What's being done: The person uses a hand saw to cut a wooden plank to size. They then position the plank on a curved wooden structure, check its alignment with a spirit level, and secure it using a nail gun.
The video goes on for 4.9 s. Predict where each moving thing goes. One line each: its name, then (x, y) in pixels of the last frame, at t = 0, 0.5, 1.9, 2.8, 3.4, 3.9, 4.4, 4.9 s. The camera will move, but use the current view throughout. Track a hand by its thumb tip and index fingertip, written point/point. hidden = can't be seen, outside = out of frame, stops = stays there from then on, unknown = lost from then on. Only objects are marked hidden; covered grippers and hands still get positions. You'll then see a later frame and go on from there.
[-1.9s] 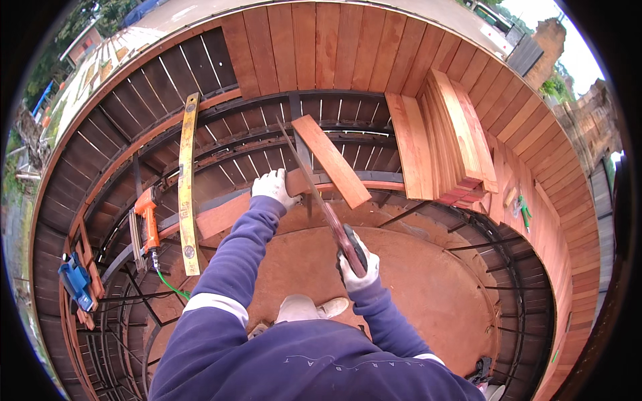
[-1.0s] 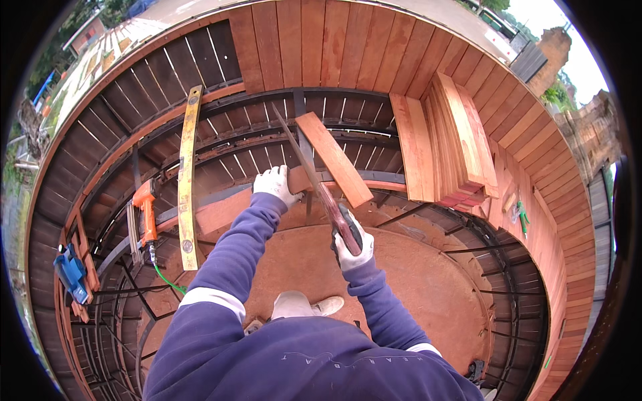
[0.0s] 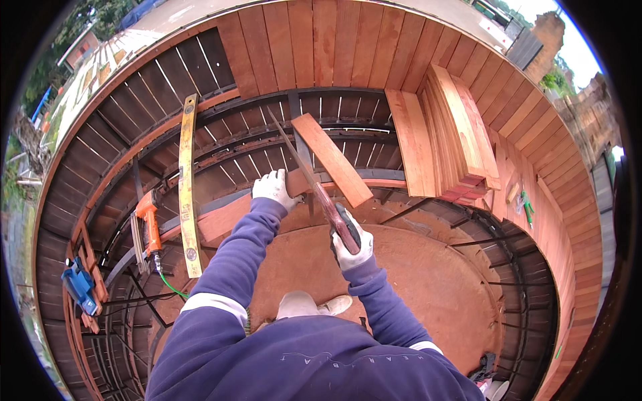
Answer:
hand saw with wooden handle: (313, 184) (312, 184) (336, 230) (346, 249) (326, 213) (326, 212) (317, 203) (318, 211)
left hand: (301, 198)/(281, 174) (299, 197)/(282, 173) (300, 199)/(280, 174) (300, 199)/(280, 176) (301, 199)/(282, 175) (300, 199)/(281, 176) (297, 200)/(278, 174) (286, 201)/(269, 174)
right hand: (336, 246)/(343, 221) (339, 251)/(345, 226) (358, 287)/(361, 263) (370, 303)/(371, 278) (353, 275)/(356, 251) (352, 274)/(356, 251) (345, 272)/(350, 246) (342, 278)/(345, 258)

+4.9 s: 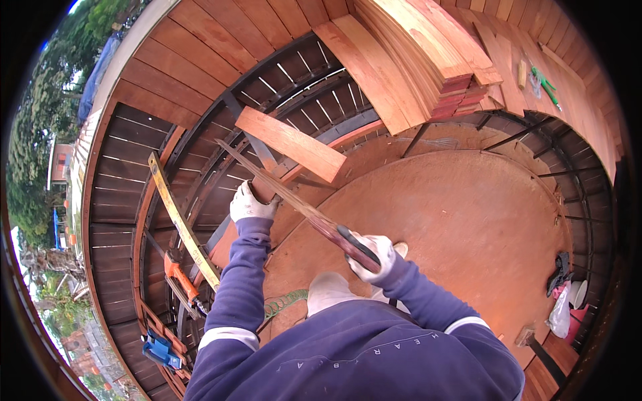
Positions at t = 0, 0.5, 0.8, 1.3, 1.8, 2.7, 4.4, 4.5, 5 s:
hand saw with wooden handle: (297, 204) (293, 199) (337, 238) (337, 239) (337, 238) (303, 208) (310, 201) (310, 200) (309, 182)
reddish wooden plank: (230, 237) (226, 239) (227, 243) (226, 244) (225, 244) (229, 238) (241, 245) (240, 245) (229, 246)
left hand: (276, 197)/(248, 181) (274, 199)/(247, 182) (273, 200)/(246, 186) (271, 200)/(246, 185) (269, 201)/(243, 185) (276, 193)/(248, 181) (277, 198)/(242, 183) (275, 198)/(240, 183) (264, 187)/(232, 177)
right hand: (353, 261)/(346, 239) (348, 259)/(339, 239) (393, 290)/(383, 269) (390, 288)/(381, 267) (389, 289)/(381, 272) (355, 260)/(346, 239) (370, 244)/(360, 224) (371, 243)/(360, 224) (355, 222)/(349, 199)

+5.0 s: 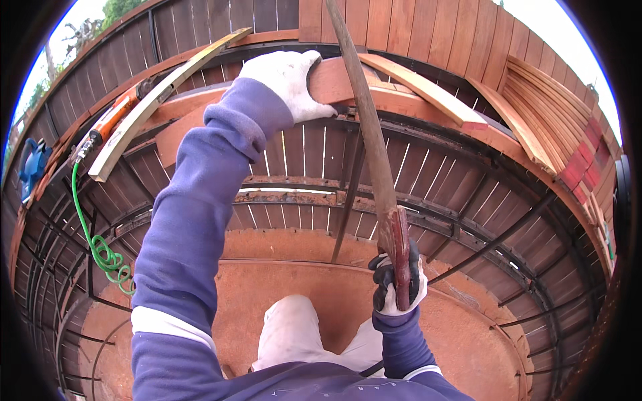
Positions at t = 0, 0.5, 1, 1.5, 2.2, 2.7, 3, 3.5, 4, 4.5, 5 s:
hand saw with wooden handle: (378, 160) (373, 191) (370, 183) (378, 185) (382, 152) (392, 152) (402, 178) (401, 179) (388, 171) (469, 174) (518, 144)
reddish wooden plank: (196, 125) (198, 128) (183, 134) (167, 140) (170, 142) (170, 142) (171, 140) (171, 139) (171, 137) (184, 127) (282, 106)
left hand: (324, 107)/(308, 61) (317, 113)/(302, 64) (321, 110)/(304, 60) (318, 110)/(305, 56) (323, 106)/(308, 64) (322, 104)/(309, 61) (328, 103)/(318, 57) (324, 102)/(316, 52) (317, 108)/(310, 54) (312, 108)/(306, 61) (298, 130)/(286, 89)
right hand: (385, 277)/(403, 236) (392, 299)/(388, 289) (388, 294)/(385, 280) (398, 304)/(402, 274) (397, 267)/(414, 223) (404, 266)/(418, 226) (409, 293)/(418, 257) (407, 299)/(423, 256) (395, 285)/(411, 245) (445, 323)/(462, 269) (602, 288)/(581, 240)

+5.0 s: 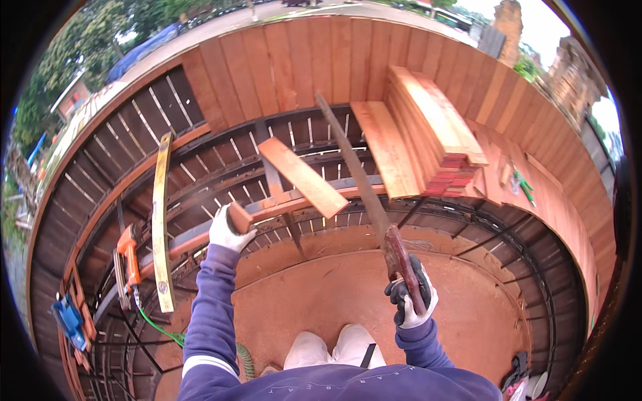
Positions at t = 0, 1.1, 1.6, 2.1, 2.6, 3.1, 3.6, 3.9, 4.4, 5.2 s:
hand saw with wooden handle: (373, 206) (438, 116) (445, 112) stops
reddish wooden plank: (239, 219) (277, 213) (256, 162) (227, 115) (193, 100) (201, 100) (199, 101) (200, 102) (200, 103) (201, 97)
left hand: (254, 228)/(236, 207) (231, 196)/(223, 185) (186, 169)/(186, 160) (196, 154)/(192, 145) (191, 110)/(193, 102) (199, 105)/(201, 101) (197, 107)/(197, 102) (197, 109)/(198, 103) (199, 106)/(199, 102) (209, 116)/(208, 111)
right hand: (405, 294)/(414, 258) (458, 186)/(453, 138) (338, 168)/(341, 148) (264, 85)/(257, 74) (249, 97)/(243, 75) (324, 163)/(325, 148) (314, 159)/(317, 144) (315, 164)/(318, 150) (289, 141)/(290, 125) (195, 70)/(193, 52)

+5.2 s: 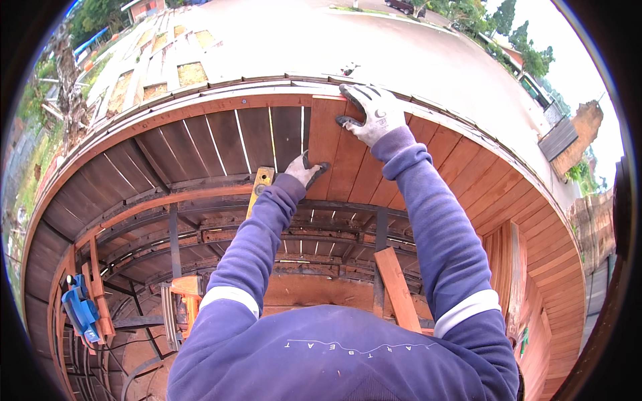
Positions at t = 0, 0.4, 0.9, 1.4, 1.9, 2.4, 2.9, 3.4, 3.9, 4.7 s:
yellow spirit level: (257, 195) (257, 195) (257, 195) (257, 195) (257, 195) (257, 195) (257, 195) (257, 195) (257, 195) (224, 277)
left hand: (318, 165)/(316, 153) (318, 164)/(316, 152) (318, 165)/(315, 153) (313, 180)/(307, 163) (311, 181)/(308, 169) (310, 181)/(307, 170) (309, 182)/(309, 171) (310, 182)/(308, 169) (309, 183)/(306, 169) (260, 270)/(232, 247)

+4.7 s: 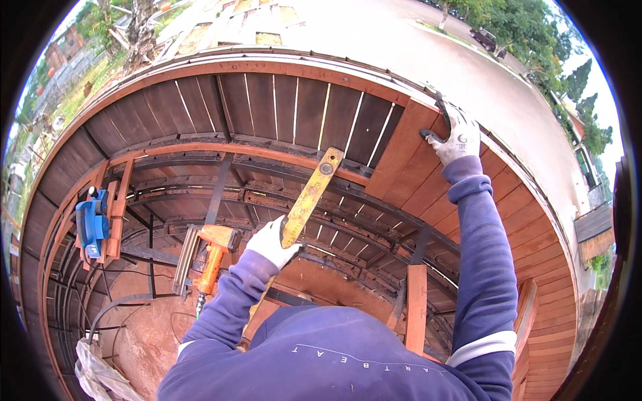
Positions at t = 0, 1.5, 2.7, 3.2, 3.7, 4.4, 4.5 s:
yellow spirit level: (292, 231) (281, 91) (383, 85) (386, 83) (385, 82) (392, 89) (392, 88)
left hand: (300, 244)/(280, 212) (298, 118)/(307, 95) (376, 137)/(375, 125) (388, 137)/(384, 124) stops
right hand: (425, 131)/(440, 95) (420, 129)/(436, 93) (416, 129)/(429, 96) (417, 130)/(427, 99) (415, 130)/(426, 101) (420, 131)/(432, 99) (421, 130)/(433, 98)

